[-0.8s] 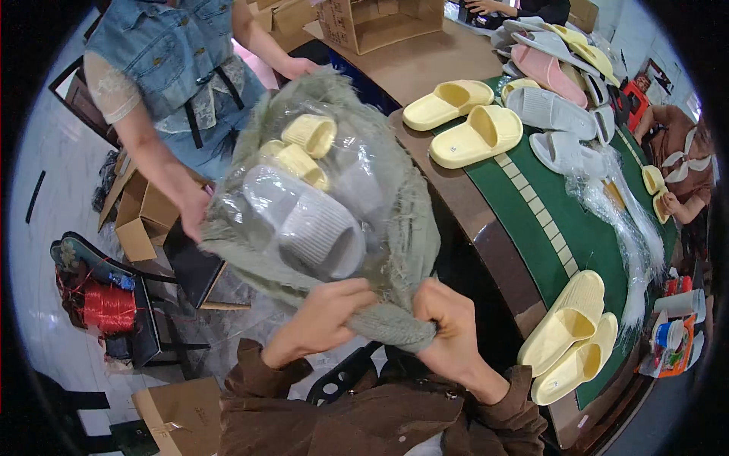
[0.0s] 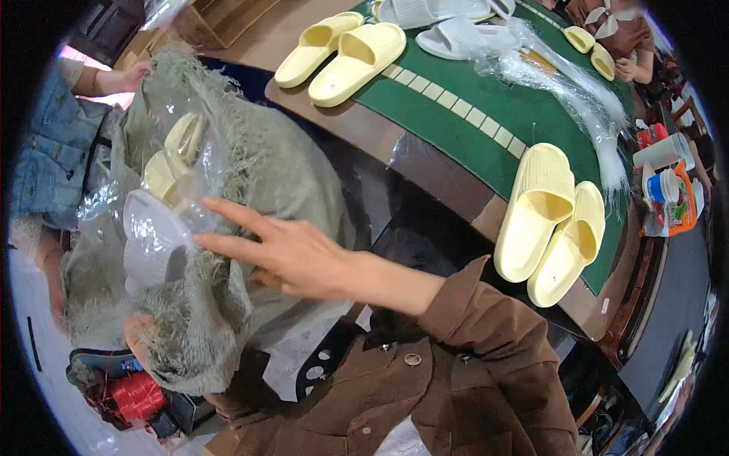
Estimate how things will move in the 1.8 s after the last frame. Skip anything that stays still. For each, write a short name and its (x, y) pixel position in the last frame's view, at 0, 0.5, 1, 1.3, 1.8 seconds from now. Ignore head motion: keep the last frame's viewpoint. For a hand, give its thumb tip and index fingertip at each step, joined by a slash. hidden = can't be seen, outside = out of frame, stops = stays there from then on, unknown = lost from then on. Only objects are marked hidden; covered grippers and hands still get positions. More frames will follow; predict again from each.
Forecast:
green woven sack of slippers: (211, 211) (180, 258) (146, 258) (162, 265) (157, 321)
left hand: (197, 299)/(180, 287) (132, 319)/(117, 312) (141, 319)/(110, 323) (168, 293)/(133, 272) (349, 254)/(335, 233)
right hand: (255, 270)/(222, 247) (203, 211)/(194, 186) (269, 195)/(259, 188) (274, 227)/(266, 208) outside

